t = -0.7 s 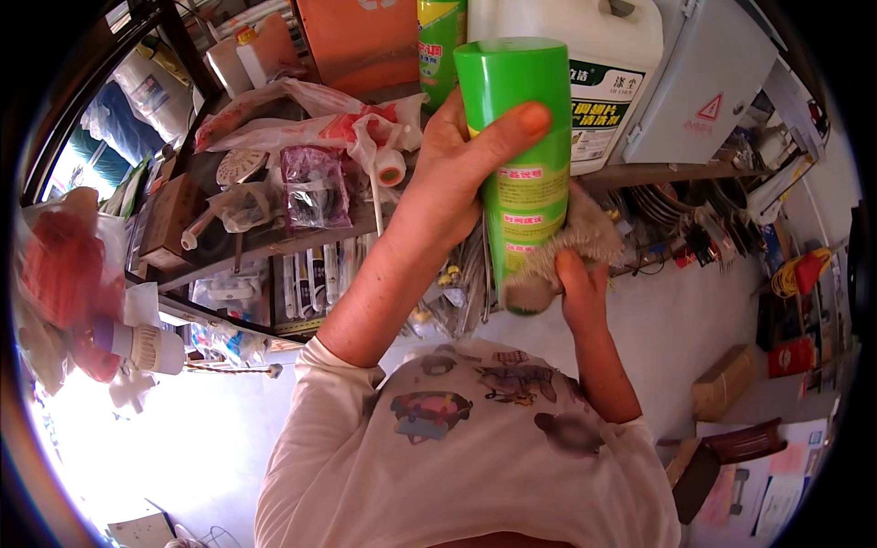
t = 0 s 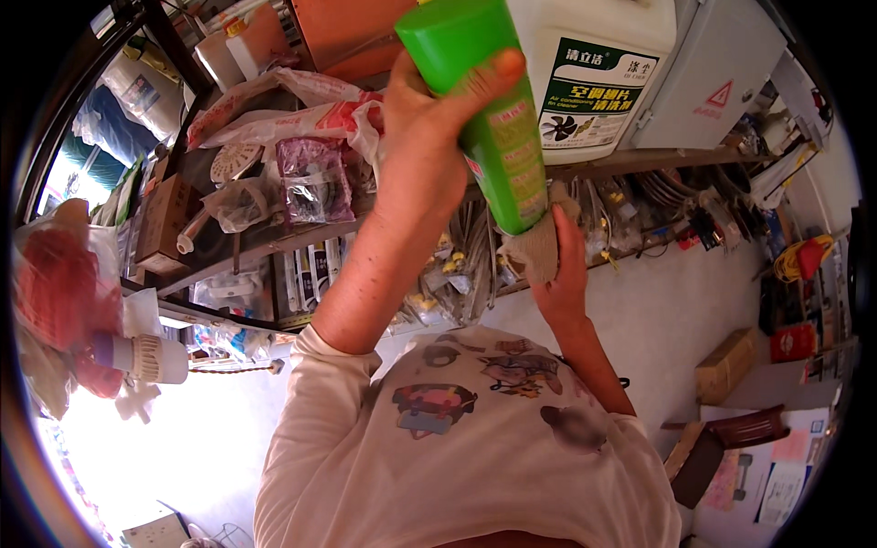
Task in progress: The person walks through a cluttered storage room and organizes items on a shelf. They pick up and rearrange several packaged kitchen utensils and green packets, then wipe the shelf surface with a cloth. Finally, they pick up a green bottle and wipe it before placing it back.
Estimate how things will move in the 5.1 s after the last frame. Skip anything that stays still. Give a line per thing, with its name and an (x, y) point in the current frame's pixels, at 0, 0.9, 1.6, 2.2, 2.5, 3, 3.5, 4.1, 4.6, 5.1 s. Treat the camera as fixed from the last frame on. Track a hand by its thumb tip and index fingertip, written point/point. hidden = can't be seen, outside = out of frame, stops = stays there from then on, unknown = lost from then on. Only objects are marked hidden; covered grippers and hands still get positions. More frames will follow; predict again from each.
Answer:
green spray can: (491, 121) (459, 62) (467, 50) (471, 49) (471, 49) (471, 49) hidden hidden hidden hidden
beige cleaning cloth: (540, 245) (529, 284) (542, 307) (559, 338) (599, 344) (659, 370) (700, 342) (731, 242) (731, 240) (763, 236)
left hand: (503, 55)/(481, 32) outside (502, 21)/outside (517, 86)/(482, 2) (616, 257)/(641, 210) (649, 362)/(659, 347) (695, 326)/(695, 322) (728, 238)/(723, 239) (729, 234)/(727, 231) (761, 230)/(759, 227)
right hand: (531, 258)/(558, 211) (545, 292)/(540, 273) (555, 314)/(552, 296) (568, 347)/(565, 324) (604, 356)/(600, 328) (667, 379)/(662, 354) (708, 349)/(706, 335) (743, 316)/(739, 308) (771, 310)/(767, 303) (777, 303)/(772, 297)

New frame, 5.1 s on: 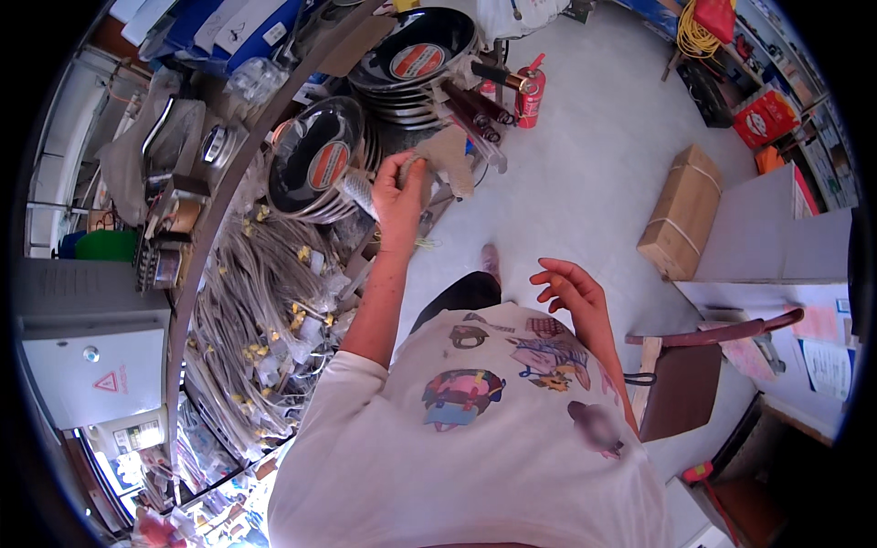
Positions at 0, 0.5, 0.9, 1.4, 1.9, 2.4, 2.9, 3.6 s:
beige cleaning cloth: (445, 160) (496, 118) (515, 100) (598, 50) (637, 32) outside outside outside
left hand: (421, 162)/(419, 157) (475, 112)/(475, 112) (498, 88)/(496, 89) (577, 37)/(577, 41) (613, 31)/(609, 34) outside outside outside
right hand: (558, 277)/(545, 263) (570, 142)/(569, 116) (537, 109)/(532, 88) (616, 61)/(601, 57) (647, 20)/(643, 25) outside outside outside

